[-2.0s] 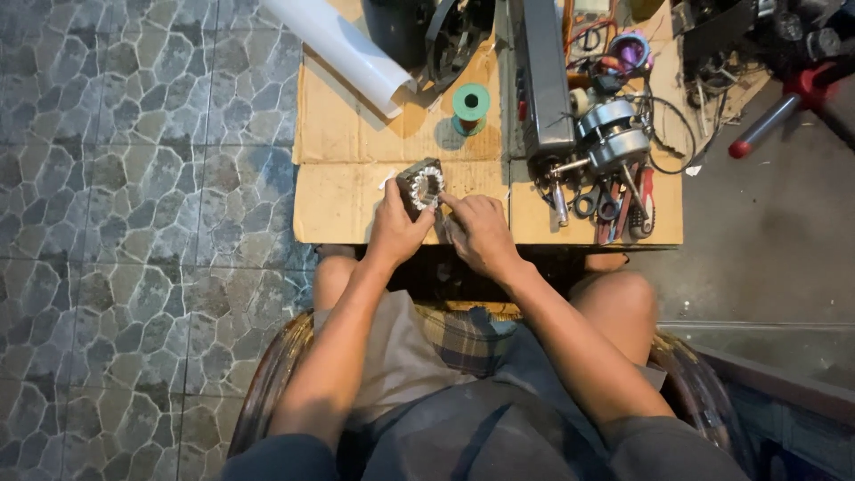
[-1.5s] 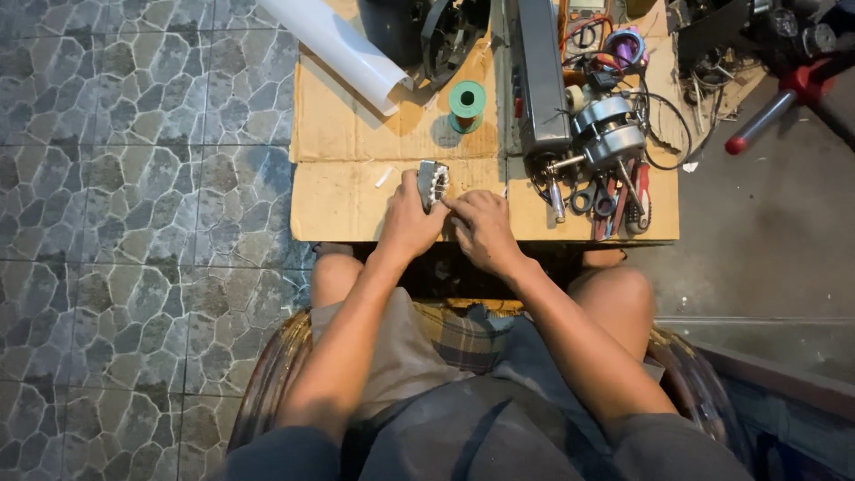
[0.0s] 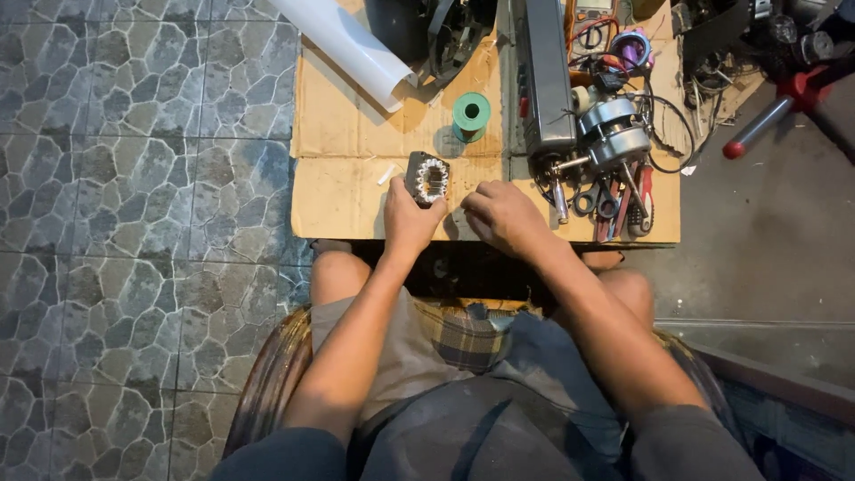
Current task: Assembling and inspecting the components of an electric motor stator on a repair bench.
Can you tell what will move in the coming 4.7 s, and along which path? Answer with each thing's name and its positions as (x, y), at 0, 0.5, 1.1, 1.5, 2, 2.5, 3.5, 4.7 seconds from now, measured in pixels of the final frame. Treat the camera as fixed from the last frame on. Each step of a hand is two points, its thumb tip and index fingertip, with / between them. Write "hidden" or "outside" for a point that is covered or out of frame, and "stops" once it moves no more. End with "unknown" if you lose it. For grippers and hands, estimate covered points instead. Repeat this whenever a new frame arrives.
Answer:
right hand: (467, 215)/(471, 209) (458, 195)/(470, 189) (450, 185)/(459, 181) (446, 189)/(457, 184) (459, 196)/(448, 191) (448, 196)/(438, 194) (450, 196)/(446, 190) (446, 192)/(447, 187)

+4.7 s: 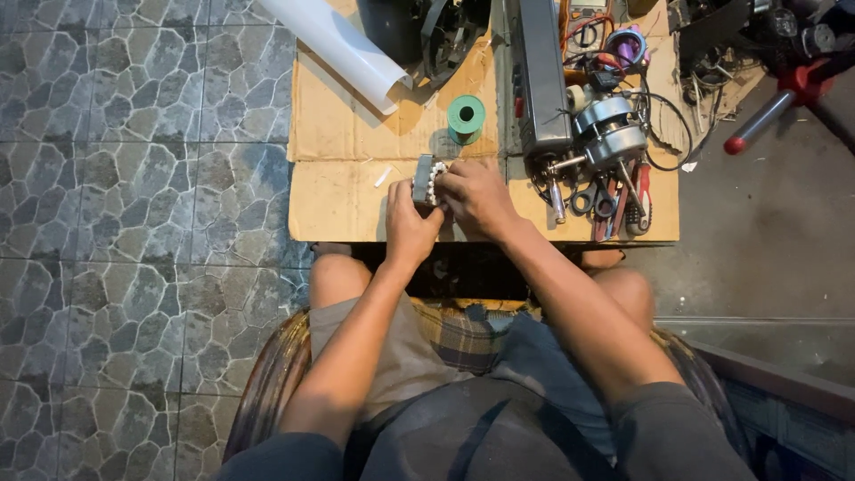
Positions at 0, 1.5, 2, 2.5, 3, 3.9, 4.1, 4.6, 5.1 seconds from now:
small white insulation strip: hidden hidden hidden hidden hidden hidden hidden (471, 194) (453, 189)
left hand: (433, 208)/(413, 182) (449, 222)/(429, 194) (449, 220)/(431, 197) (449, 214)/(428, 199) (451, 212)/(428, 200) (447, 213)/(425, 205) (438, 218)/(422, 210) (445, 215)/(425, 197) (444, 214)/(426, 198)
right hand: (443, 193)/(444, 188) (459, 204)/(457, 179) (455, 205)/(454, 200) (454, 209)/(450, 205) (462, 218)/(453, 209) (428, 114)/(428, 116) (427, 119)/(431, 109) (474, 203)/(469, 189) (461, 194)/(457, 192)

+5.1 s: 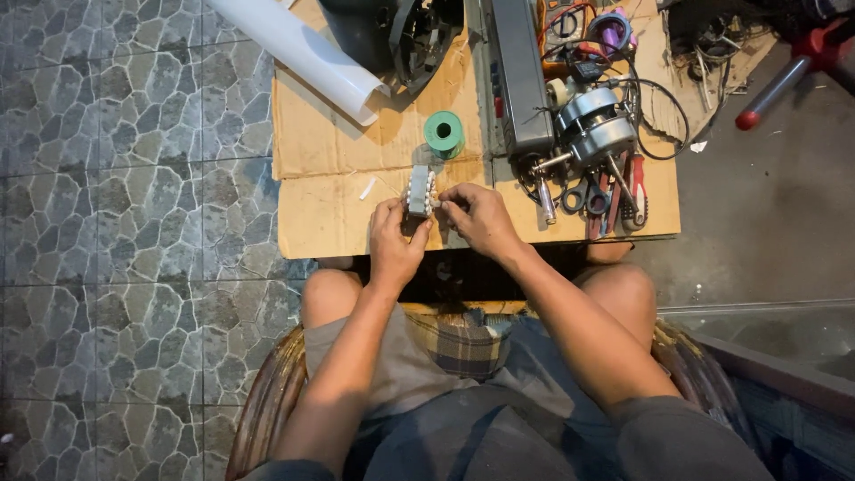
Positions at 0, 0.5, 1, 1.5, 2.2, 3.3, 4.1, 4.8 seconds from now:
left hand: (429, 224)/(410, 209) (430, 223)/(412, 209) (429, 224)/(411, 209) (427, 222)/(411, 208) (429, 222)/(411, 209) (430, 222)/(411, 211) (430, 224)/(411, 210) (412, 236)/(414, 207)
right hand: (445, 203)/(441, 201) (444, 200)/(441, 202) (443, 198)/(441, 203) (444, 198)/(441, 201) (440, 210)/(439, 210) (447, 207)/(443, 202) (444, 214)/(433, 207) (420, 237)/(430, 175)

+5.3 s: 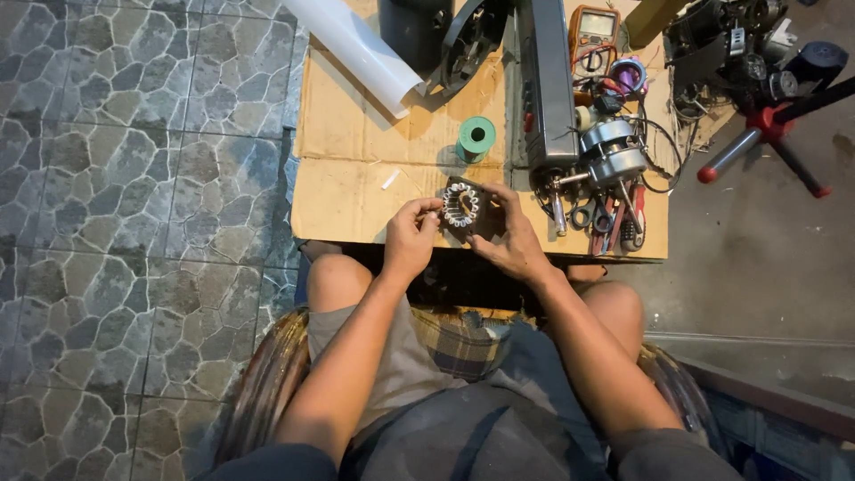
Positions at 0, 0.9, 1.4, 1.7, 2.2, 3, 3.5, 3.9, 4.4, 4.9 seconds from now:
grey motor stator with white slot liners: (468, 208) (468, 208) (468, 208) (468, 208) (468, 207) (467, 208) (467, 209) (459, 206) (453, 204) (450, 204)
left hand: (430, 217)/(440, 204) (437, 211)/(431, 199) (436, 202)/(428, 195) (434, 203)/(427, 195) (434, 209)/(428, 197) (434, 203)/(429, 194) (436, 197)/(428, 193) (429, 191)/(428, 192) stops
right hand: (469, 236)/(486, 182) (473, 236)/(490, 185) (473, 237)/(489, 185) (475, 235)/(488, 184) (473, 234)/(487, 183) (473, 237)/(486, 186) (474, 236)/(486, 187) (464, 236)/(478, 183) (455, 236)/(465, 179) (454, 233)/(458, 176)

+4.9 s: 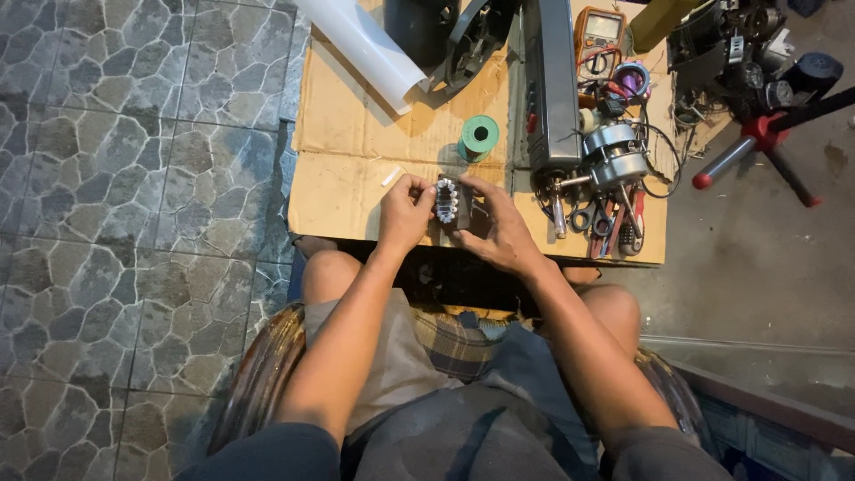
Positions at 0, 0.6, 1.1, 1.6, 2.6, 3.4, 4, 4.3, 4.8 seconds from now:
left hand: (428, 191)/(428, 192) (426, 192)/(444, 172) (424, 191)/(446, 171) (432, 187)/(450, 166) (429, 193)/(446, 170) stops
right hand: (455, 233)/(461, 175) (468, 207)/(450, 166) (460, 190)/(454, 165) (465, 185)/(463, 180) (464, 135)/(452, 121) (434, 111)/(430, 107) (440, 110)/(439, 110) (440, 115)/(432, 109) (510, 168)/(512, 151)

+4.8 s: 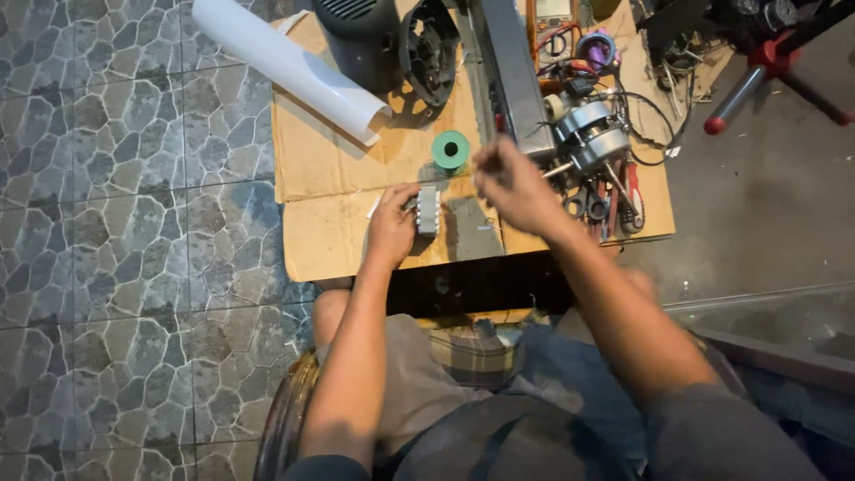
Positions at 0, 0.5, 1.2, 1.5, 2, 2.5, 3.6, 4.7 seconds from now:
right hand: (480, 177)/(479, 159) (459, 207)/(452, 204) (456, 208)/(451, 204) (457, 210)/(453, 209) (453, 207)/(452, 207) (453, 212)/(456, 215) (452, 216)/(450, 209) (446, 203)/(448, 202)

